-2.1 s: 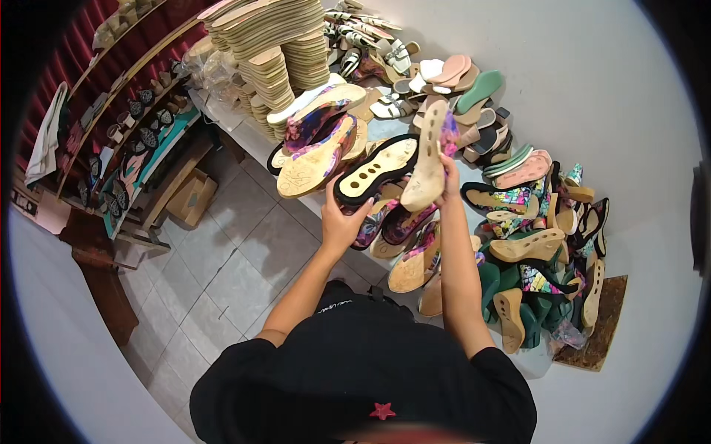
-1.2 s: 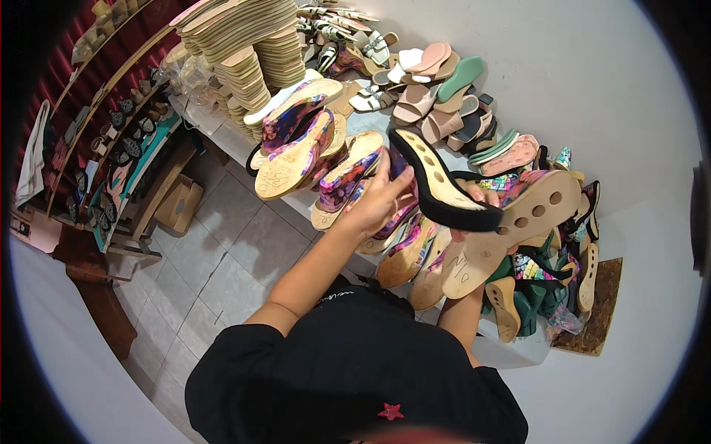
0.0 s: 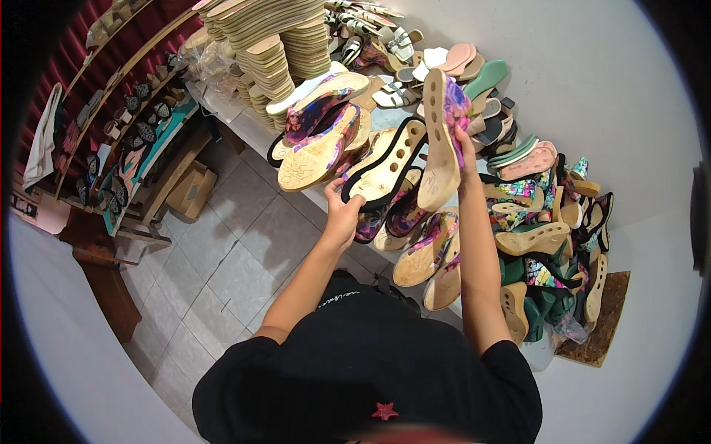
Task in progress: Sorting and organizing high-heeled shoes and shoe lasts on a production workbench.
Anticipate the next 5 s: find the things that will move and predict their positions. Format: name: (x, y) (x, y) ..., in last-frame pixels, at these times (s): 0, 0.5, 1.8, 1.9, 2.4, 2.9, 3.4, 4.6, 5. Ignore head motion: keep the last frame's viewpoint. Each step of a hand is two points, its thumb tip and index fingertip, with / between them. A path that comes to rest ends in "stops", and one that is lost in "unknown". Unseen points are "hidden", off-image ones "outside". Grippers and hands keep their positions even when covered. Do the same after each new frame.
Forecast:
black-trimmed floral wedge sole: (384, 164) (374, 161) (361, 171) (359, 172) (354, 177) (353, 176) (350, 178) (358, 173) (358, 173)
purple floral wedge sole: (444, 135) (421, 128) (400, 120) (397, 127) (386, 141) (383, 147) (379, 147) (384, 134) (384, 134)
left hand: (362, 199)/(344, 180) (346, 183)/(337, 177) (346, 188)/(336, 182) (349, 189)/(336, 181) (349, 189)/(334, 180) (349, 189)/(335, 181) (350, 189)/(337, 183) (377, 243)/(362, 205) (373, 241)/(360, 206)
right hand: (457, 127)/(436, 124) (427, 121)/(413, 121) (427, 126)/(404, 104) (417, 128)/(393, 112) (402, 141)/(377, 127) (400, 147)/(374, 132) (400, 150)/(368, 128) (440, 164)/(446, 133) (431, 192)/(442, 166)

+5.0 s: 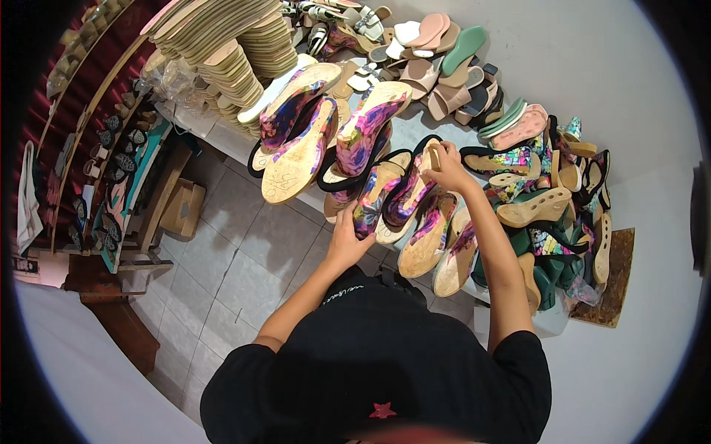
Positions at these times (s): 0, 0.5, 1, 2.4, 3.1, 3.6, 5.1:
black-trimmed mosaic wedge sole: (553, 242) (553, 242) (553, 242) (553, 242) (556, 245) (563, 228) (556, 233)
left hand: (373, 235)/(354, 200) (377, 229)/(370, 193) (401, 226)/(402, 196) (496, 207)/(501, 179) (511, 228)/(520, 206) (506, 215)/(513, 200) (508, 237)/(514, 218)
right hand: (424, 173)/(432, 144) (417, 186)/(424, 156) (433, 195)/(442, 169) (542, 249)/(548, 255) (541, 238)/(545, 250) (557, 235)/(557, 234) (589, 262)/(605, 259)

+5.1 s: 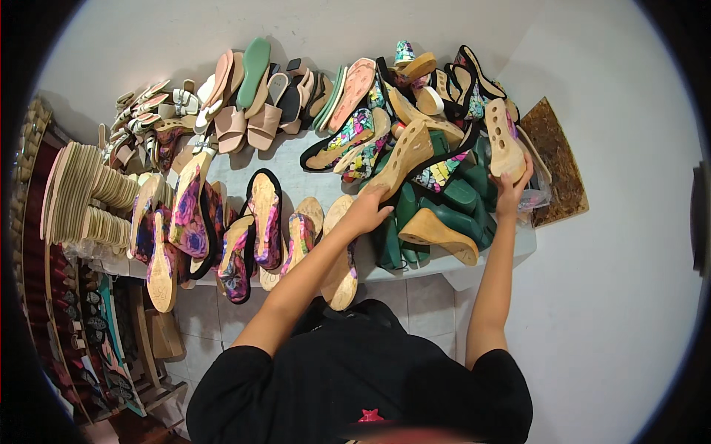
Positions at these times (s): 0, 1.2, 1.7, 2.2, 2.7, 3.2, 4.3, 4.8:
purple swirl-patterned wedge sole: (504, 141) (313, 262) (303, 218) (277, 201) (265, 215) (240, 236) (308, 194) (297, 188)
left hand: (391, 208)/(388, 186) (282, 287)/(284, 269) (275, 289)/(258, 260) (256, 279)/(227, 254) (207, 235)/(193, 214) (224, 282)/(219, 270) (256, 283)/(233, 259) (253, 275)/(224, 261)
right hand: (501, 172)/(523, 154) (325, 234)/(352, 207) (299, 181)/(305, 167) (275, 160)/(295, 149) (283, 236)/(294, 201) (239, 262)/(254, 232) (352, 186)/(361, 167) (335, 177)/(352, 145)

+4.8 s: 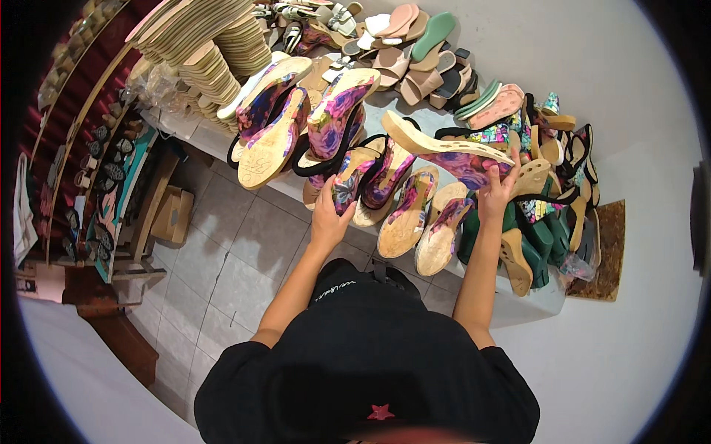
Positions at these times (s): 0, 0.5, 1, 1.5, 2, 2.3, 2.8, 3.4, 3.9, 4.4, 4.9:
purple swirl-patterned wedge sole: (450, 153) (445, 150) (369, 160) (357, 166) (359, 166) (359, 168) (355, 176) stops
pink and blue floral wedge sole: hidden hidden hidden hidden hidden hidden hidden (559, 151) (557, 152) (575, 149) (585, 153)
left hand: (354, 204)/(332, 176) (350, 203)/(329, 176) (356, 209)/(317, 177) (358, 209)/(327, 186) (364, 210)/(332, 185) (364, 214)/(329, 183) (352, 224)/(327, 212) (439, 236)/(447, 240) (500, 204)/(509, 203) (496, 202)/(505, 201) (504, 198)/(503, 166)
right hand: (493, 164)/(510, 149) (484, 158)/(498, 141) (411, 133)/(408, 106) (379, 137)/(379, 117) (380, 136)/(383, 119) (381, 133)/(383, 119) (404, 137)/(414, 122) (496, 187)/(505, 179) (548, 156)/(558, 156) (583, 151)/(586, 156) (619, 169)/(616, 159)

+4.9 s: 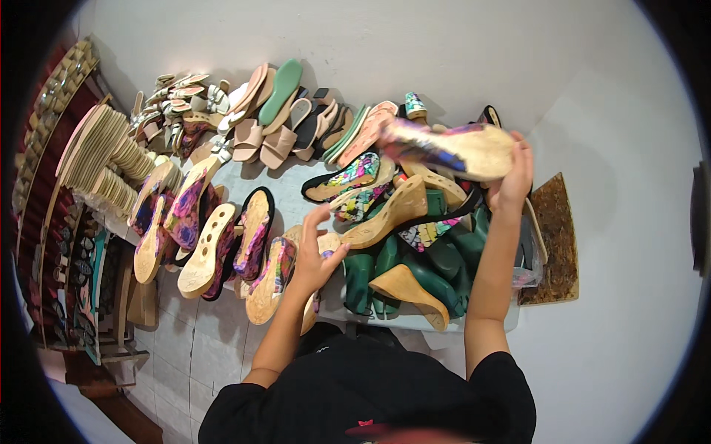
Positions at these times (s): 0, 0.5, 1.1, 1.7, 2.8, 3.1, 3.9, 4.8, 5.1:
pink and blue floral wedge sole: (447, 150) (233, 241) (212, 213) (211, 236) (214, 240) (213, 238) (209, 229) stops
coral floral wedge sole: (426, 128) (426, 128) (426, 128) (426, 128) (426, 128) (426, 128) (426, 128) (434, 139) (462, 127)
left hand: (346, 245)/(330, 212) (228, 265)/(200, 242) (192, 276)/(170, 260) (222, 288)/(189, 264) (218, 289)/(188, 267) (204, 287)/(176, 269) (321, 267)/(321, 252) (411, 170)/(408, 156) (404, 164)/(401, 156)
right hand: (515, 144)/(508, 133) (274, 242)/(269, 195) (243, 213)/(215, 190) (233, 224)/(207, 220) (236, 241)/(202, 219) (242, 244)/(206, 206) (427, 241)/(450, 225) (433, 156)/(438, 137) (468, 146)/(475, 137)

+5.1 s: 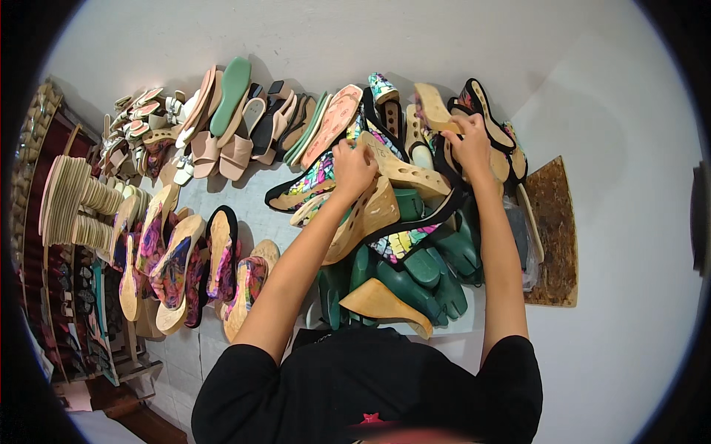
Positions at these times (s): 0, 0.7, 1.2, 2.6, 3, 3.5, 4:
coral floral wedge sole: (437, 111) (469, 112) (479, 115) (506, 151) (506, 151) (503, 148) (453, 101)
coral floral wedge sole: (416, 131) (416, 131) (416, 131) (418, 132) (399, 98) (376, 127) (279, 240)
black-edged patterned wedge sole: (379, 124) (367, 120) (353, 133) (359, 124) (349, 135) stops
left hand: (371, 159)/(367, 150) (400, 159)/(385, 136) (402, 171)/(372, 145) (396, 157)/(381, 130) (395, 122)/(381, 102) (362, 171)/(343, 141) (276, 287)/(257, 244)
right hand: (446, 133)/(454, 120) (479, 149)/(487, 136) (493, 141)/(506, 138) (408, 101)/(423, 88) (434, 105)/(457, 75) (492, 157)/(513, 158) (473, 117)/(451, 114)

